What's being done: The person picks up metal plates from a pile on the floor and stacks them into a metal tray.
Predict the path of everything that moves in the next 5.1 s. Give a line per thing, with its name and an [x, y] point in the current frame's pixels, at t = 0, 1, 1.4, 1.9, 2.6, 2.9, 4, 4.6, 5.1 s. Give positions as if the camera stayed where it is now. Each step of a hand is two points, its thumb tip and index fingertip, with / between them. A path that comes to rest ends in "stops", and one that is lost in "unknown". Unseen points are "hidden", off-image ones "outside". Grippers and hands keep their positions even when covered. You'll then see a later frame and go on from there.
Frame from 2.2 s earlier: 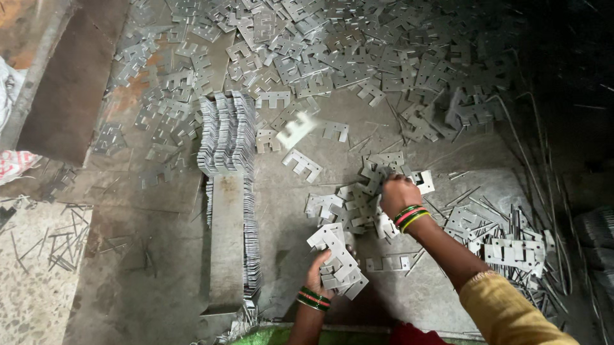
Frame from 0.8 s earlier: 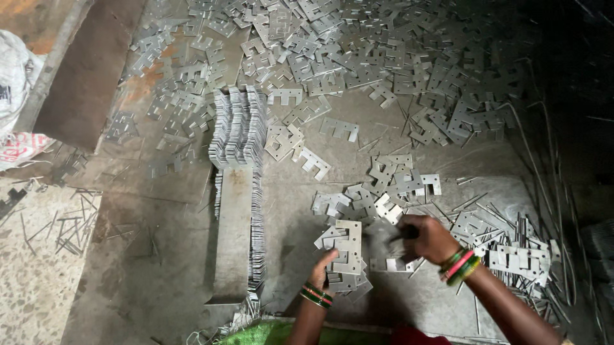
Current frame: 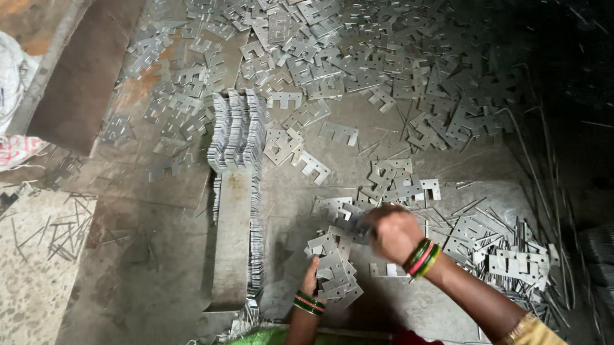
bunch of E-shaped metal plates: [334, 265] [329, 267] [318, 265] [319, 252] [257, 237] [243, 252] [234, 259] [237, 194] [235, 174]
left hand: [314, 257]/[331, 253] [305, 259]/[322, 252] [296, 265]/[312, 256] [297, 257]/[309, 251] [238, 273]/[236, 247] [235, 270]/[226, 240] [163, 261]/[208, 246] [202, 253]/[185, 248] [292, 244]/[277, 231]
right hand: [376, 233]/[362, 218] [395, 199]/[378, 185] [398, 204]/[378, 187] [373, 193]/[380, 186] [248, 264]/[246, 215] [249, 268]/[241, 225] [225, 290]/[226, 235] [225, 225]/[224, 192] [322, 187]/[311, 166]

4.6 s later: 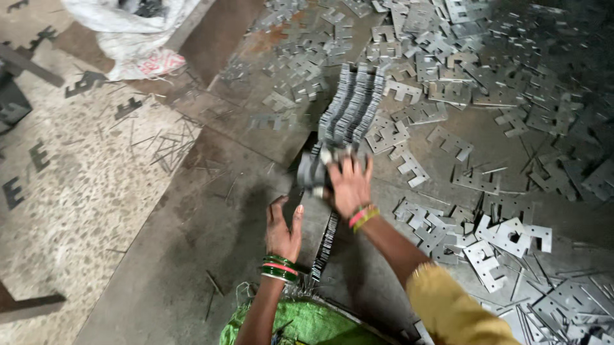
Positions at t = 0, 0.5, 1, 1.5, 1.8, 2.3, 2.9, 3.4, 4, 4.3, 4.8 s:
bunch of E-shaped metal plates: [328, 168] [337, 150] stops
bunch of E-shaped metal plates: hidden hidden hidden [389, 234] [384, 241] [396, 253] [441, 245] [438, 247] [440, 248] [443, 257] [444, 252]
left hand: [299, 207]/[284, 197] [380, 232]/[366, 214] [371, 224]/[360, 205] [381, 219]/[385, 217] [395, 230]/[392, 222] [397, 224]/[390, 217] [447, 234]/[440, 222] [440, 228]/[450, 235] [439, 239]/[436, 236] [442, 232]/[453, 240] [451, 234]/[453, 238]
right hand: [319, 191]/[329, 160] [424, 189]/[419, 165] [455, 269]/[451, 266] [459, 245]/[443, 223] [464, 255]/[446, 239] [468, 264]/[451, 252] [527, 257]/[523, 244] [508, 263]/[513, 257] [549, 260]/[542, 255] [547, 247]/[546, 227] [525, 279]/[537, 260]

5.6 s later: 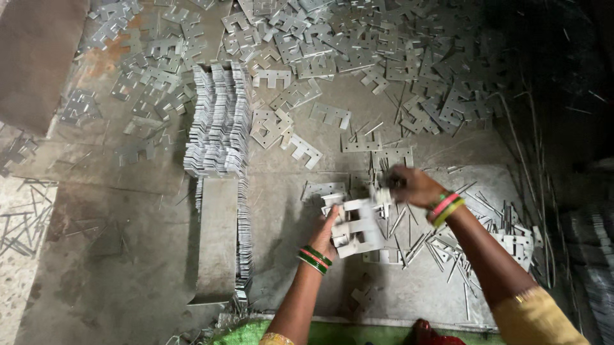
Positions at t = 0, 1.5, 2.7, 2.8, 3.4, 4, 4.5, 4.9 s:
bunch of E-shaped metal plates: [353, 227] [330, 227] [312, 230] [311, 231] [299, 234] [302, 235] [304, 229] [322, 231]
E-shaped metal plate: [384, 256] [384, 256] [384, 256] [384, 256] [384, 256] [384, 256] [384, 256] [415, 243]
left hand: [338, 207]/[343, 207] [322, 205]/[333, 207] [299, 208]/[314, 210] [287, 208]/[311, 210] [287, 214]/[303, 214] [295, 219]/[305, 216] [283, 211]/[305, 208] [299, 207]/[325, 209]
right hand: [392, 193]/[389, 183] [376, 209]/[374, 191] [365, 210]/[355, 199] [348, 211]/[341, 193] [337, 197]/[343, 191] [342, 200]/[341, 187] [385, 309]/[364, 298] [414, 240]/[426, 228]

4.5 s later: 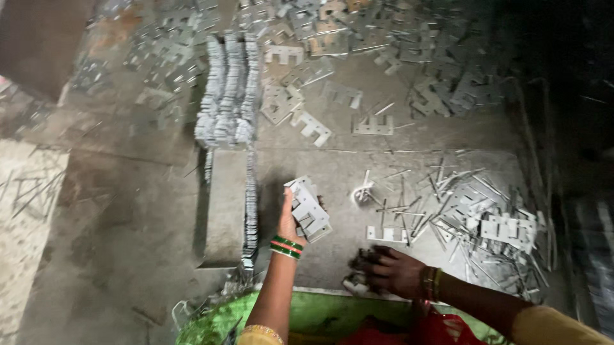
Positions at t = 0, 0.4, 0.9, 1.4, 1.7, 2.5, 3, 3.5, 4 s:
bunch of E-shaped metal plates: [308, 208] [326, 210] [352, 223] [361, 219] [338, 209] [342, 221] [340, 217] [322, 214] [306, 207]
E-shaped metal plate: [388, 232] [416, 227] hidden hidden hidden hidden hidden hidden hidden
left hand: [288, 190]/[310, 187] [304, 186]/[330, 189] [339, 193]/[359, 205] [348, 195]/[370, 203] [333, 192]/[346, 196] [328, 199]/[344, 204] [331, 229]/[330, 213] [296, 180]/[303, 183] [270, 186]/[293, 179]
right hand: [385, 287]/[365, 277] [416, 223]/[428, 212] [436, 185]/[439, 175] [463, 197]/[472, 189] [400, 203]/[401, 200] [398, 198]/[390, 194] [339, 233]/[347, 196] [323, 224]/[334, 189] [312, 224]/[322, 183]

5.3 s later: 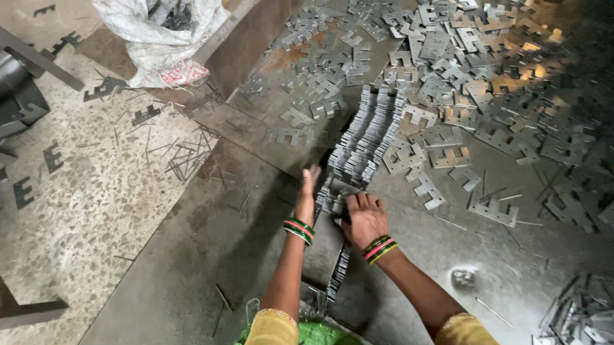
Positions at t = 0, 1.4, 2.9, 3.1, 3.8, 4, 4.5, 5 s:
bunch of E-shaped metal plates: [336, 199] [341, 182] [350, 196] stops
long hooked metal rod: hidden hidden hidden outside [438, 38] [470, 49] [481, 147] [482, 193]
left hand: [303, 171]/[313, 164] [317, 141]/[325, 133] [402, 269]/[383, 240] [404, 270]/[383, 238] [395, 253]/[372, 231] [394, 254]/[372, 233] [399, 264]/[376, 238] [405, 272]/[379, 240]
right hand: [345, 222]/[353, 196] [363, 172]/[390, 165] outside outside [441, 67]/[449, 66] [484, 83]/[486, 82] [498, 223]/[502, 209] [503, 250]/[511, 234]

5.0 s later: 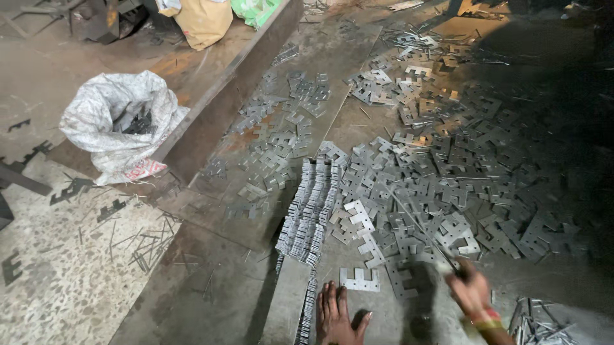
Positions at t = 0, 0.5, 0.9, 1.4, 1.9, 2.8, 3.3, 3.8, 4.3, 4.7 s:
long hooked metal rod: [420, 225] [423, 239] [446, 269] [544, 318] [465, 161] [485, 298] [592, 286] stops
bunch of E-shaped metal plates: hidden hidden hidden hidden hidden hidden [405, 287] [390, 302] [409, 325] [403, 321]
left hand: [369, 314]/[340, 286] [366, 310]/[338, 282] [371, 310]/[338, 280] [413, 314]/[368, 271] [391, 333]/[392, 314] outside/[408, 314] [410, 308]/[393, 283] [398, 300]/[391, 289] [403, 308]/[405, 307] [408, 313]/[399, 295]
right hand: [449, 274]/[454, 258] [469, 299]/[468, 281] [484, 322]/[485, 302] outside/[568, 342] [472, 197]/[478, 194] outside outside [448, 258]/[425, 242] [460, 296]/[440, 289] [453, 284]/[440, 266]

